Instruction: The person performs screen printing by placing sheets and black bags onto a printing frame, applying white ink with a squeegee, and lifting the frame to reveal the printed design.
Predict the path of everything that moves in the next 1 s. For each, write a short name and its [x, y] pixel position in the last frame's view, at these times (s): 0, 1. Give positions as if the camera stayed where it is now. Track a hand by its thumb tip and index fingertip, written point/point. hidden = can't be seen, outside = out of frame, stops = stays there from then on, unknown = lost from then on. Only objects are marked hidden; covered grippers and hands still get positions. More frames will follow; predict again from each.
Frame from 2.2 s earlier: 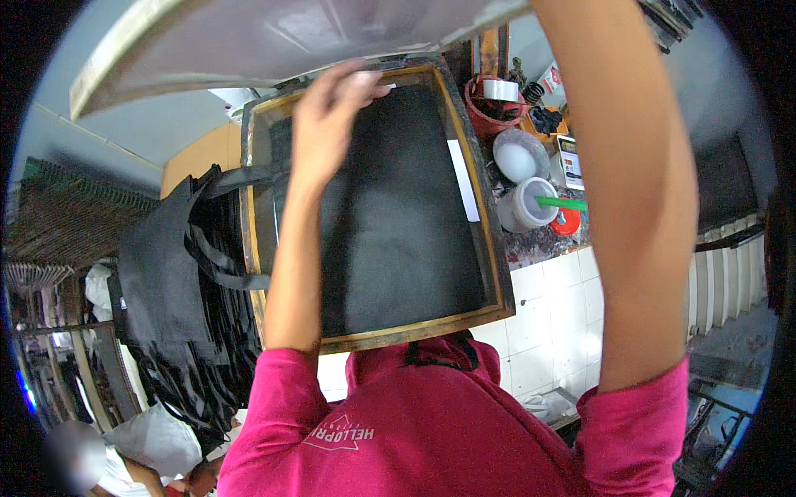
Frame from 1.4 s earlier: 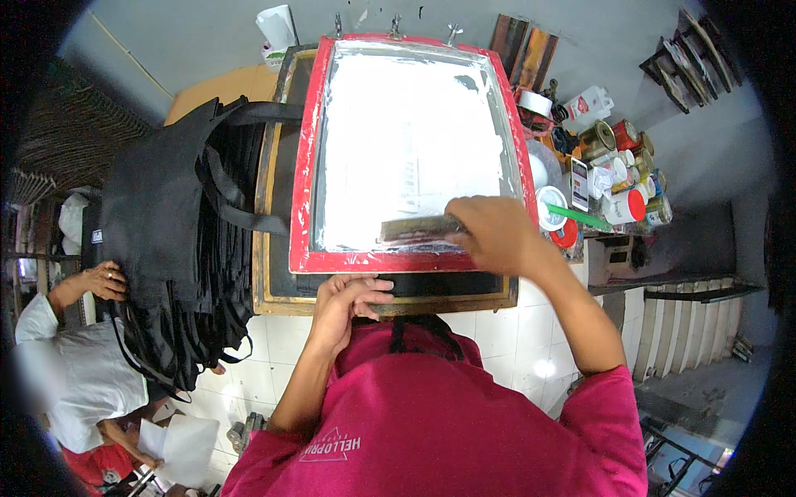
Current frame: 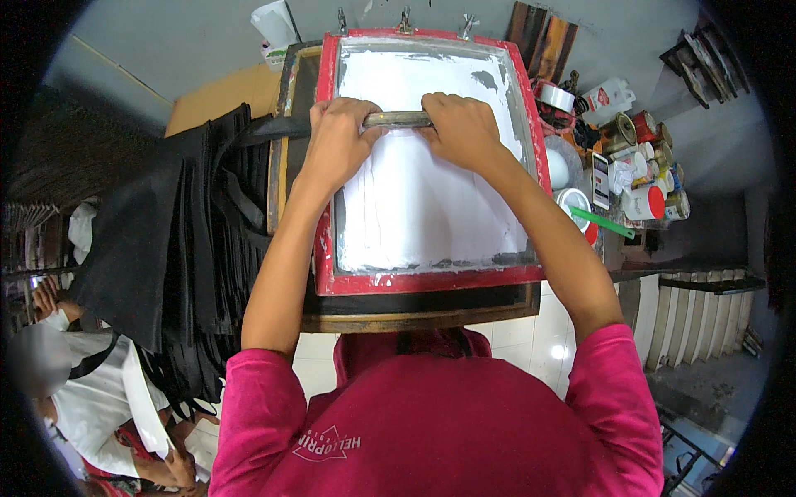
wooden squeegee: [400, 119] [419, 271]
left hand: [379, 129]/[376, 113] [370, 294]/[328, 253]
right hand: [426, 129]/[435, 115] [445, 276]/[445, 264]

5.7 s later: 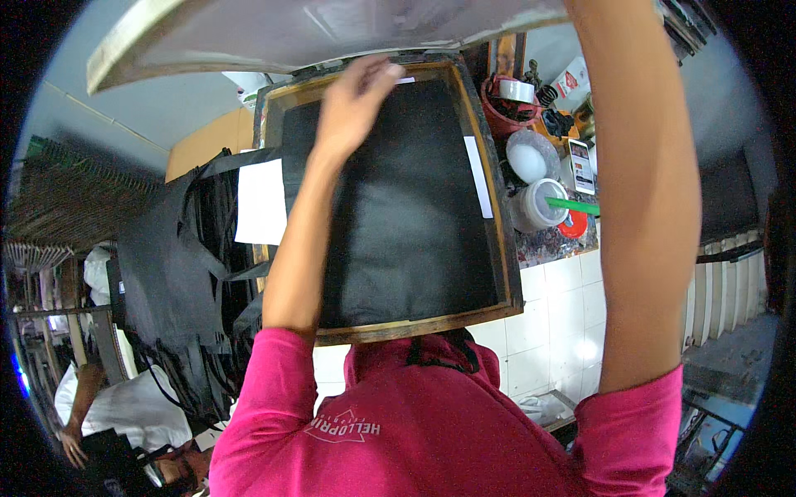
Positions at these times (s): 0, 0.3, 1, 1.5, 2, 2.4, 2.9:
red screen printing frame: [336, 22] [389, 157] [395, 171] stops
wooden squeegee: hidden [356, 193] [345, 229] [351, 79] [336, 107] [352, 152] [369, 258]
left hand: [397, 71]/[381, 56] [325, 296]/[349, 292] [357, 314]/[371, 304] [350, 321]/[374, 307] [313, 122]/[308, 100] [331, 167]/[323, 153] [346, 278]/[342, 254]
right hand: outside [399, 215]/[404, 190] [369, 243]/[372, 233] [368, 93]/[374, 75] [364, 112]/[369, 96] [380, 154]/[382, 137] [403, 256]/[402, 242]

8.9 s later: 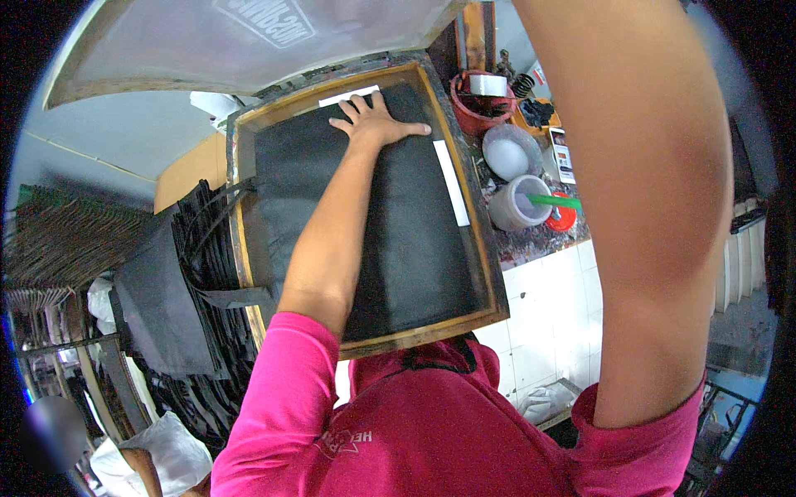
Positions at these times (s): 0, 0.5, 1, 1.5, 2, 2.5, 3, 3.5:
wooden squeegee: hidden [336, 204] [355, 257] [359, 245] [318, 113] [318, 138] [328, 202] [350, 294]
black tote bag: [373, 217] [392, 322] stops
left hand: [429, 134]/[373, 91] [319, 318]/[341, 324] [344, 312]/[365, 312] [346, 315]/[368, 321] [323, 304]/[342, 318] [300, 151]/[295, 138] [313, 219]/[305, 202] [328, 313]/[324, 292]

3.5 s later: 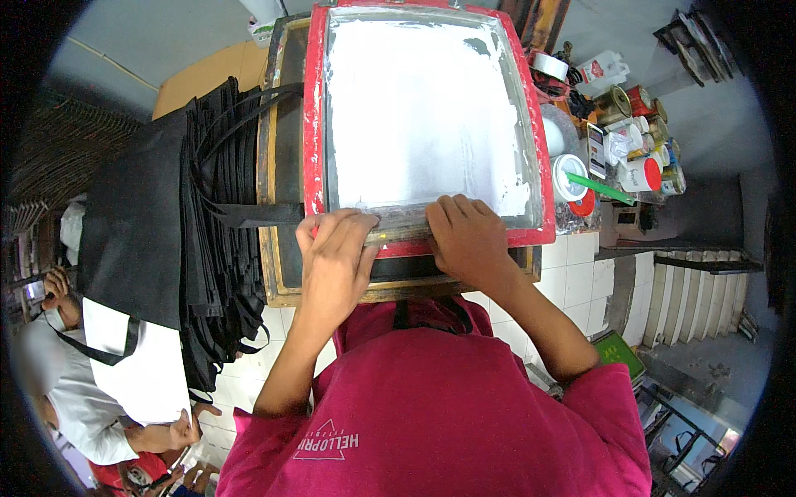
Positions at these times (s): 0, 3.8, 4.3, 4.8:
black tote bag: hidden [408, 165] [408, 162] [436, 268]
left hand: [369, 246]/[373, 220] [485, 93]/[452, 42] [488, 91]/[446, 41] [470, 33]/[454, 18]

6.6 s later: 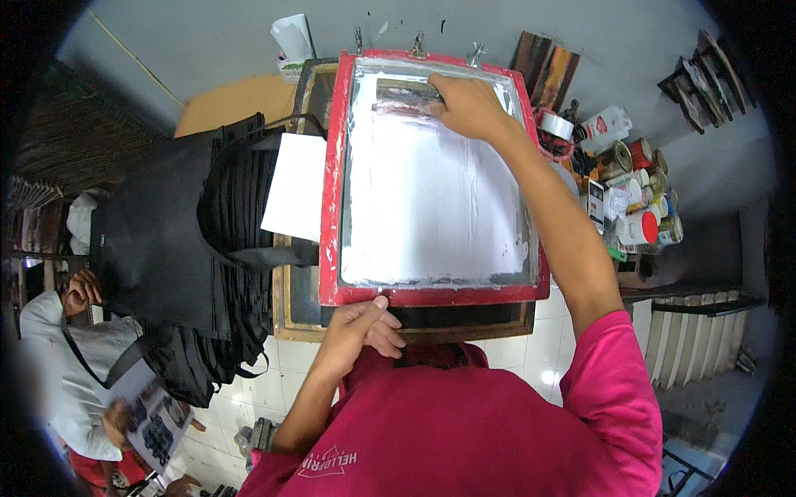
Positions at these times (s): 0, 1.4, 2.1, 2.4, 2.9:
red screen printing frame: [433, 176] [435, 190] [469, 171] [459, 24] [472, 11]
wooden squeegee: [410, 96] [407, 265] [450, 214] hidden hidden
black tote bag: [442, 318] [442, 318] [442, 318] [413, 204] [395, 212]
left hand: [384, 298]/[395, 318] [381, 278]/[384, 256] [367, 288]/[226, 219] [335, 266]/[279, 236] [317, 279]/[310, 245]
right hand: [433, 110]/[439, 93] [441, 266]/[441, 257] [509, 225]/[508, 206] [560, 5]/outside unknown

